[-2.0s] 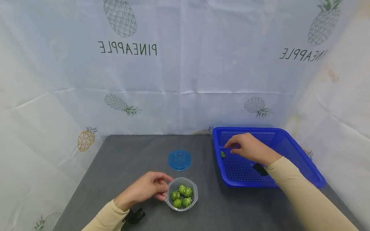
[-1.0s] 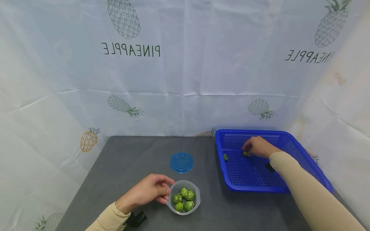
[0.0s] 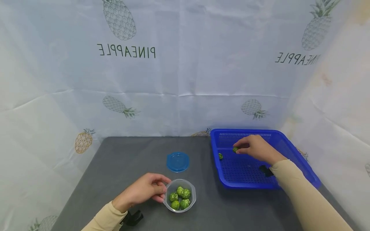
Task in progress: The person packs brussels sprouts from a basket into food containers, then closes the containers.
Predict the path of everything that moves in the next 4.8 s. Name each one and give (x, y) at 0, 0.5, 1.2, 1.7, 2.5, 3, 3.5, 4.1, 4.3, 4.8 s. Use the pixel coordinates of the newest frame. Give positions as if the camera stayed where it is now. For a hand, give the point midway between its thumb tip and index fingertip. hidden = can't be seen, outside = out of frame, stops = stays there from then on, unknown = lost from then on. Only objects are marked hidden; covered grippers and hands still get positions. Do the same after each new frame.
green brussels sprout: (235, 150) (207, 157) (175, 184) (172, 188) stops
right hand: (236, 151) (208, 161) (173, 188) (169, 193) (169, 193) (171, 190) (193, 173) (221, 152) (221, 155) (219, 158)

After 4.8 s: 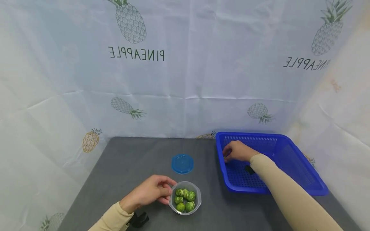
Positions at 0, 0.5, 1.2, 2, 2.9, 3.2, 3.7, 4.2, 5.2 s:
green brussels sprout: (225, 159) (226, 158) (228, 158) (185, 192) (181, 198) stops
left hand: (174, 191) (174, 191) (174, 191) (173, 190) (173, 190) (173, 189) (173, 189) (167, 159) (170, 159)
right hand: (224, 161) (225, 160) (227, 160) (182, 196) (178, 202) (180, 190) (193, 166) (192, 158) (193, 159)

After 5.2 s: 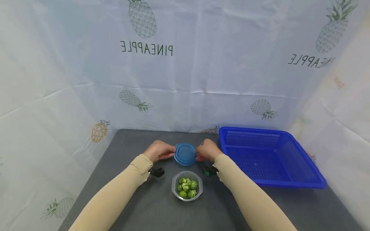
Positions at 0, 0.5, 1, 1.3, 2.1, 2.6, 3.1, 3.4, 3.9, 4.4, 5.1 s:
clear plastic food container: (187, 186) (187, 186) (187, 186) (187, 186) (187, 186) (187, 186) (188, 185) (186, 179) (184, 168) stops
round blue plastic lid: (185, 154) (186, 152) (186, 166) (186, 172) (188, 182) (188, 184) (188, 184) (186, 178) (184, 166) stops
left hand: (175, 151) (173, 150) (171, 162) (175, 168) (176, 178) (177, 181) (178, 181) (176, 174) (174, 163) stops
right hand: (197, 152) (199, 151) (198, 165) (196, 169) (197, 177) (197, 181) (197, 180) (194, 174) (193, 162) stops

